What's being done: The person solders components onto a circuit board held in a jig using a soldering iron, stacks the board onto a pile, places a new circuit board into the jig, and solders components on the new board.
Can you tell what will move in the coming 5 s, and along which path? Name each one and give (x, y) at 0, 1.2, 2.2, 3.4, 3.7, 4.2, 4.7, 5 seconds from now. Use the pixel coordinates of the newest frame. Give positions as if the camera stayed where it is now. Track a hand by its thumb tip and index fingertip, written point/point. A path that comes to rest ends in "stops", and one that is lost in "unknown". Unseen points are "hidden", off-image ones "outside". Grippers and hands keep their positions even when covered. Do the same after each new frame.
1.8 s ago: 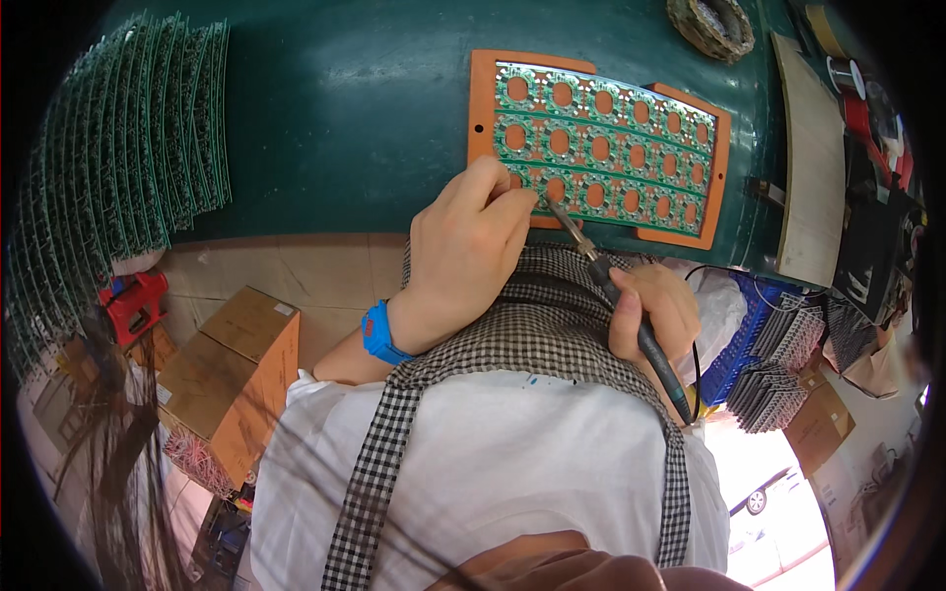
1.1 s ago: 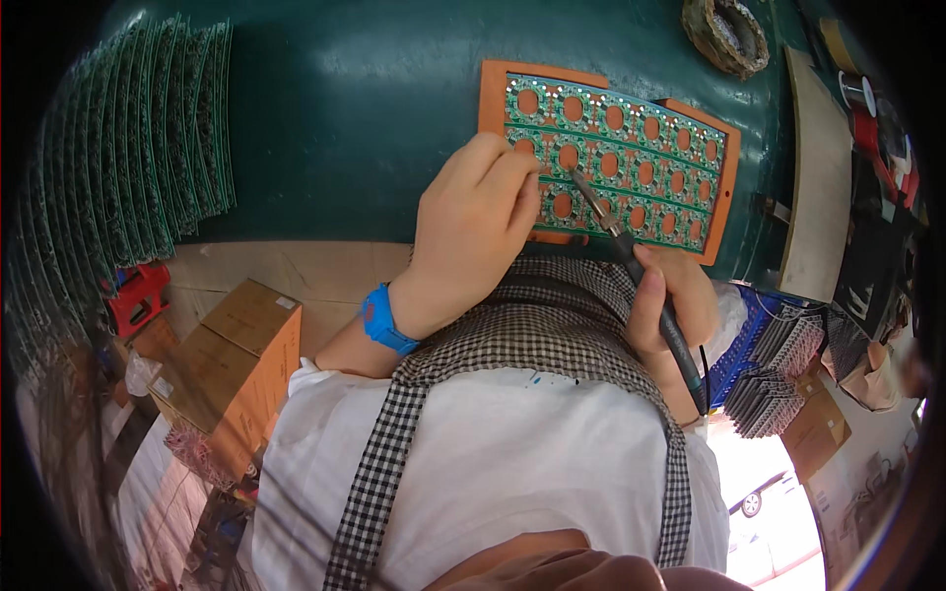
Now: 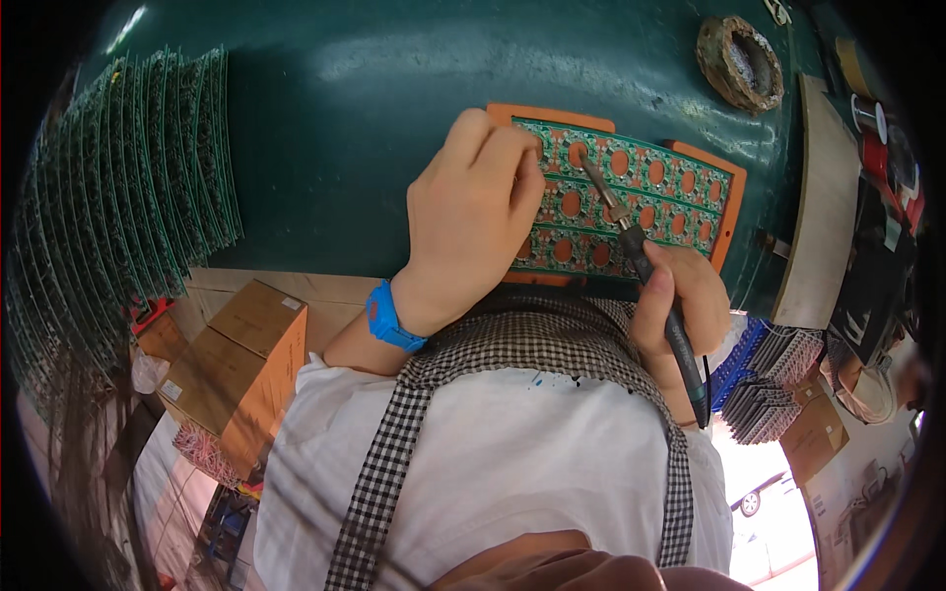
soldering iron: (641, 260) (595, 332) (594, 329) (591, 251) (768, 234) (758, 237) (757, 240) hidden
green circuit board: (615, 207) (615, 207) (615, 207) (615, 207) (615, 207) (625, 202) (641, 240) (675, 151)
thin solder wire: hidden (531, 240) (479, 229) (520, 156) hidden hidden hidden hidden
left hand: (534, 166)/(527, 155) (521, 243)/(515, 237) (486, 236)/(482, 230) (508, 166)/(505, 157) (506, 182)/(498, 175) (518, 184)/(497, 191) (566, 224)/(536, 199) (502, 204)/(466, 186)
right hand: (647, 255)/(648, 243) (607, 324)/(606, 316) (599, 328)/(601, 323) (598, 246)/(598, 236) (768, 233)/(778, 215) (738, 217)/(744, 202) (749, 217)/(753, 198) unknown

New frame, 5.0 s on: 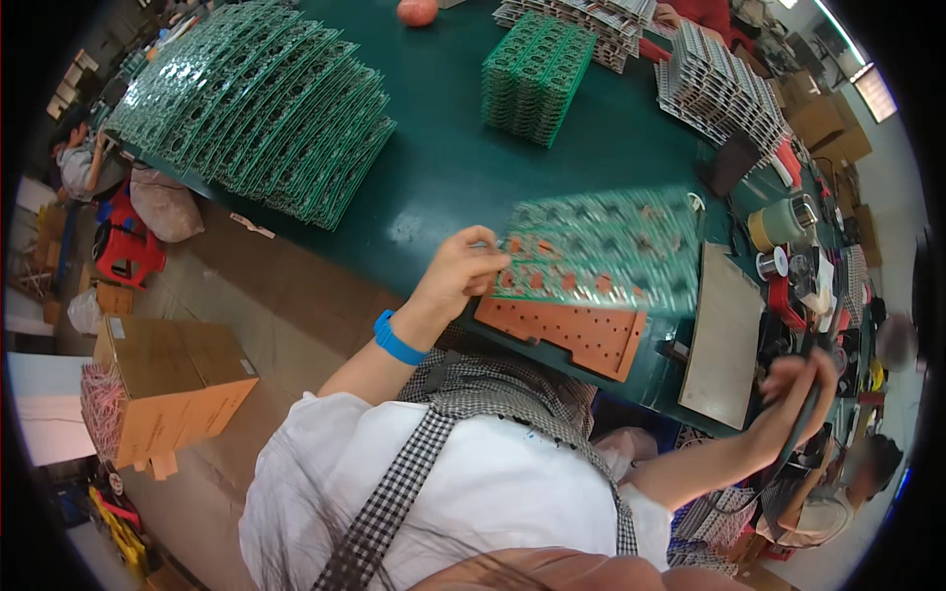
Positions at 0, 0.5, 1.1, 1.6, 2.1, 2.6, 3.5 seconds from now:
soldering iron: (813, 377) (597, 96) (798, 310) (614, 361) (650, 322) (712, 374) hidden
green circuit board: (599, 250) (415, 210) (420, 192) (435, 188) stops
green circuit board: (540, 52) (540, 52) (654, 233) (565, 304) (569, 306) (563, 310) hidden
thin wooden board: (724, 337) (724, 337) (724, 337) (724, 337) (724, 337) (724, 337) (569, 317)
left hand: (513, 267)/(499, 253) (388, 260)/(377, 271) (393, 256)/(390, 236) (466, 285)/(473, 268) (519, 313)/(540, 295) (509, 270)/(519, 256) (467, 255)/(478, 237)
right hand: (813, 362)/(815, 346) (567, 85)/(593, 80) (762, 306)/(770, 293) (609, 381)/(602, 368) (634, 343)/(636, 329) (689, 352)/(706, 353) (676, 348)/(684, 349)

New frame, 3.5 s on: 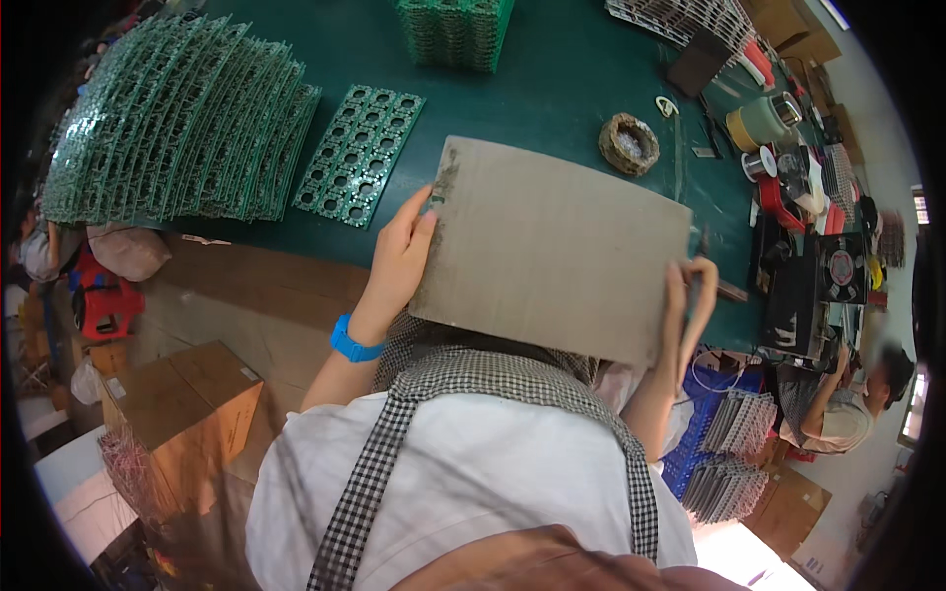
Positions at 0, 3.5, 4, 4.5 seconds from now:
soldering iron: hidden (535, 38) (560, 47) (615, 78)
thin wooden board: (553, 248) (726, 241) stops
stack of green circuit boards: (454, 31) (462, 14) (498, 24) (547, 42)
left hand: (425, 209)/(433, 186) (400, 5)/(427, 16) (460, 23)/(475, 24) (477, 23)/(489, 34)
right hand: (675, 266)/(685, 266) (526, 44)/(529, 28) (549, 49)/(557, 36) (611, 85)/(610, 64)

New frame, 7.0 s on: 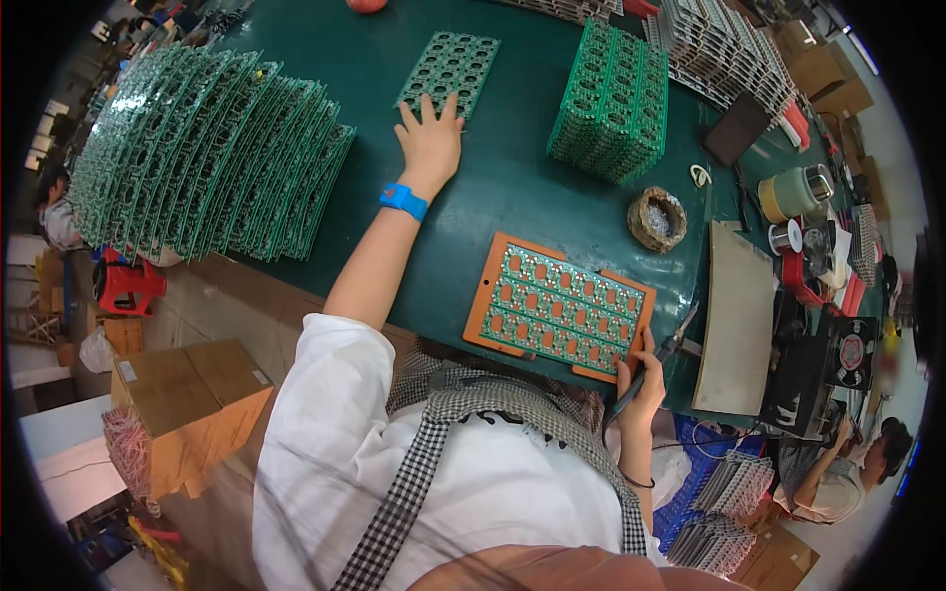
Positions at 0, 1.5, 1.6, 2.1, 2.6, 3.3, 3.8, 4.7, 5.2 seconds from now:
soldering iron: (658, 359) (702, 369) (708, 373) (682, 376) (667, 368) (671, 386) (655, 392) (645, 422) (651, 398)
green circuit board: (448, 75) (448, 105) stops
thin solder wire: hidden hidden hidden hidden hidden (621, 325) hidden hidden (597, 352)
left hand: (459, 120)/(452, 93) (476, 178)/(476, 174) (591, 232)/(597, 224) (619, 310)/(620, 300) (620, 311)/(623, 303) (603, 335)/(612, 322) (604, 341)/(616, 331) (592, 365)/(608, 358) (581, 356)/(588, 350)
right hand: (624, 362)/(638, 353) (682, 381)/(688, 362) (685, 380)/(690, 366) (677, 381)/(685, 366) (662, 363)/(665, 352) (676, 384)/(677, 373) (657, 389)/(659, 378) (649, 419)/(648, 410) (643, 394)/(651, 382)

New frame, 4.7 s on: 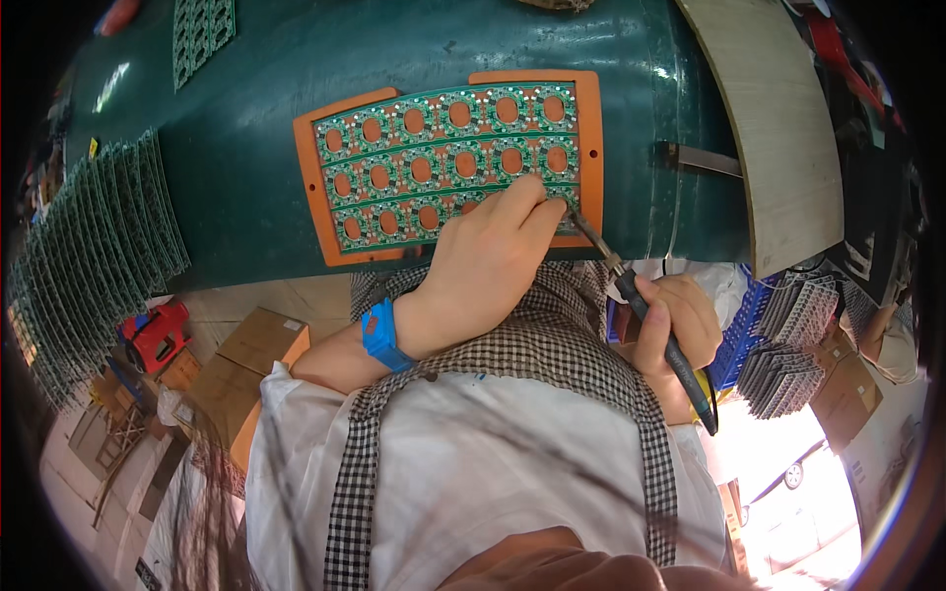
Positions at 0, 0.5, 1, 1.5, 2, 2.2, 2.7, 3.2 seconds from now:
soldering iron: (640, 304) (640, 270) (634, 299) (618, 305) (634, 271) (627, 266) (640, 227) (631, 219)
thin solder wire: hidden (528, 208) hidden hidden hidden hidden (540, 123) hidden
left hand: (535, 225)/(557, 208) (505, 221)/(510, 211) (510, 233)/(520, 213) (521, 238)/(529, 218) (514, 192)/(522, 175) (520, 191)/(525, 171) (524, 147)/(525, 131) (499, 135)/(497, 123)
right hand: (646, 299)/(643, 282) (624, 264)/(636, 239) (640, 294)/(639, 282) (626, 298)/(628, 290) (642, 259)/(639, 251) (633, 252)/(628, 242) (645, 207)/(642, 199) (637, 205)/(636, 194)

